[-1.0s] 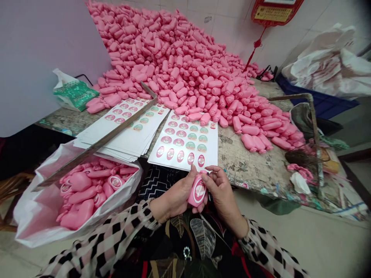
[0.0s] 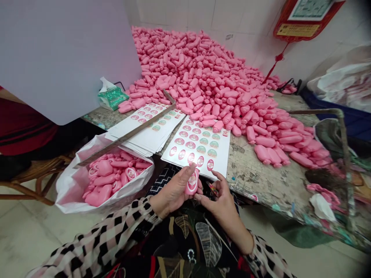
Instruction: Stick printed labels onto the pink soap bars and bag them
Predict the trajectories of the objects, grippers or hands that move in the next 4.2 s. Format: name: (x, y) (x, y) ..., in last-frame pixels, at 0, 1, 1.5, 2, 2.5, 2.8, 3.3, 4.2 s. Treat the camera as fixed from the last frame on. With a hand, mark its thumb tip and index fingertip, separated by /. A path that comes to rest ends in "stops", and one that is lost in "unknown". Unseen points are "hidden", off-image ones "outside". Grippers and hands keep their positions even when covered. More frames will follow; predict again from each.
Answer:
pink soap bar: (262, 154) (262, 154) (262, 154) (258, 151) (200, 185) (196, 169) (200, 168) (203, 183)
small metal blade: (213, 189) hidden hidden hidden (215, 188) (222, 153) (220, 158) (216, 163)
left hand: (194, 165)/(199, 175) (127, 159)/(130, 158) (179, 185)/(183, 184) (173, 184)/(176, 183) (209, 194)/(214, 190) (203, 181)/(202, 172) (200, 166)/(204, 167) (198, 181)/(211, 174)
right hand: (200, 196)/(213, 172) (202, 196)/(203, 196) (249, 173)/(246, 174) (261, 157)/(264, 152) (217, 188)/(204, 182) (226, 155)/(219, 152) (223, 157)/(222, 160) (218, 162)/(218, 165)

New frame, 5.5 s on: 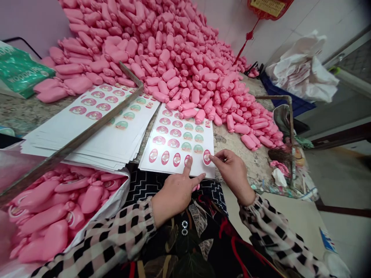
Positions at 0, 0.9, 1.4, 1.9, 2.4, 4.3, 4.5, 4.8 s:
pink soap bar: (197, 187) (181, 165) (180, 166) (181, 166) (181, 167) hidden hidden hidden
pink soap bar: (242, 128) (242, 128) (242, 128) (242, 128) (242, 128) (238, 126) (230, 128) (192, 164)
oval pink label: (207, 158) (181, 164) (181, 165) (182, 165) (181, 167) hidden hidden hidden
left hand: (193, 187)/(203, 174) (175, 143)/(190, 151) (174, 143)/(190, 150) (173, 144)/(190, 152) (179, 146)/(189, 153) unknown
right hand: (211, 156)/(215, 161) (188, 164)/(192, 168) (187, 165)/(191, 168) (188, 166)/(191, 170) (187, 166)/(190, 170) (241, 129)/(242, 123) (231, 135)/(232, 124) (194, 173)/(192, 158)

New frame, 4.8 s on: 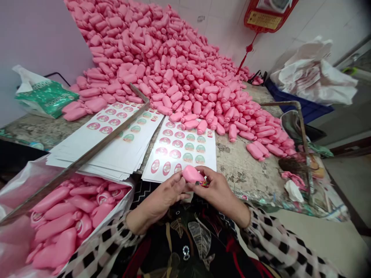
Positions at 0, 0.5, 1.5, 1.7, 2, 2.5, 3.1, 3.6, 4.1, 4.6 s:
pink soap bar: (192, 175) (167, 201) (184, 197) (185, 196) hidden hidden hidden (167, 183) stops
oval pink label: (178, 168) (178, 168) (178, 168) (178, 168) (178, 168) (185, 172) (187, 167) (164, 184) stops
small metal blade: (203, 184) (198, 169) (195, 170) (195, 170) (195, 171) hidden hidden hidden hidden hidden
left hand: (182, 177)/(191, 172) (173, 192)/(186, 192) (181, 196)/(192, 181) (181, 198)/(193, 182) (182, 198)/(193, 182) (183, 197)/(195, 178) (183, 199)/(194, 183) (164, 160)/(180, 164) (166, 159)/(183, 164) (166, 162)/(183, 166)
right hand: (193, 185)/(192, 169) (200, 175)/(196, 170) (198, 171)/(198, 173) (198, 171)/(198, 173) (198, 173)/(198, 175) (195, 171)/(197, 174) (197, 163)/(202, 167) (181, 177)/(186, 181) (176, 179)/(181, 183) (178, 180)/(181, 183)

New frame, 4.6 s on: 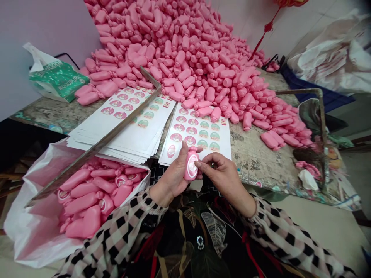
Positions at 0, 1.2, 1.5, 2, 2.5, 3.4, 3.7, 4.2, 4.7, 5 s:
pink soap bar: (270, 141) (257, 139) (192, 192) (185, 172) (193, 178) hidden hidden hidden hidden (187, 179)
oval pink label: (193, 155) (193, 155) (193, 155) (193, 155) (193, 155) (193, 155) (193, 155) (193, 156) (199, 148) (202, 147)
left hand: (188, 145)/(202, 151) (147, 160)/(148, 151) (206, 190)/(209, 187) (189, 176)/(192, 172) (190, 180)/(199, 167) (190, 177)/(199, 165) (190, 177)/(200, 163) (190, 178)/(201, 161) (190, 178)/(201, 164) (190, 180)/(194, 163)
right hand: (199, 163)/(201, 167) (260, 148)/(261, 142) (214, 189)/(198, 184) (204, 152)/(203, 153) (202, 151)/(202, 153) (202, 153)/(202, 155) (201, 155)/(201, 158) (198, 154)/(201, 158) (202, 148)/(206, 152) (207, 147)/(209, 151)

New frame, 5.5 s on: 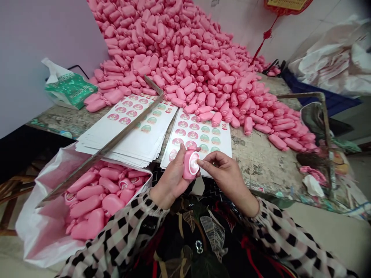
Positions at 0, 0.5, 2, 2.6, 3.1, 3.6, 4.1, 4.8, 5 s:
pink soap bar: (278, 142) (278, 142) (278, 140) (236, 149) (178, 193) (184, 179) (185, 179) stops
right hand: (201, 161)/(205, 166) (198, 164)/(202, 168) (277, 145)/(280, 141) (244, 159)/(239, 150) (202, 174)/(195, 166) (192, 153)/(193, 154) (191, 153)/(194, 155) (192, 155)/(193, 158) (192, 156)/(193, 160)

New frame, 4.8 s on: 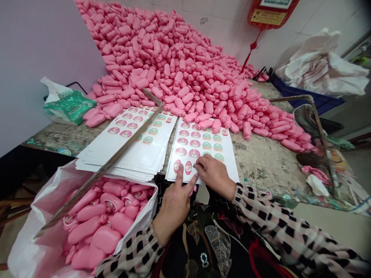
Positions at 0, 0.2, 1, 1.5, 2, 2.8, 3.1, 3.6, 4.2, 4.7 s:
pink soap bar: (194, 188) (194, 188) (195, 189) (181, 186) (195, 176) (193, 180) (200, 171) (163, 186) (103, 210) (103, 210)
pink soap bar: (247, 130) (247, 130) (247, 130) (247, 130) (247, 130) (247, 130) (247, 130) (247, 130) (224, 145) (175, 194)
oval pink label: (188, 168) (188, 168) (193, 163) (204, 159) (197, 175) (195, 185) (177, 190) (146, 198) (102, 210) (102, 210)
left hand: (185, 192)/(197, 174) (185, 192)/(197, 173) (188, 191)/(197, 174) (187, 181)/(189, 169) (188, 157)/(204, 164) (202, 170)/(201, 167) (205, 166)/(204, 164) unknown
right hand: (197, 164)/(198, 167) (197, 165)/(198, 169) (197, 161)/(201, 164) (209, 159)/(214, 163) (203, 173)/(208, 177) (206, 176)/(209, 178) (204, 183)/(205, 178) (245, 138)/(243, 136) (235, 149)/(232, 146) (193, 168)/(188, 167)

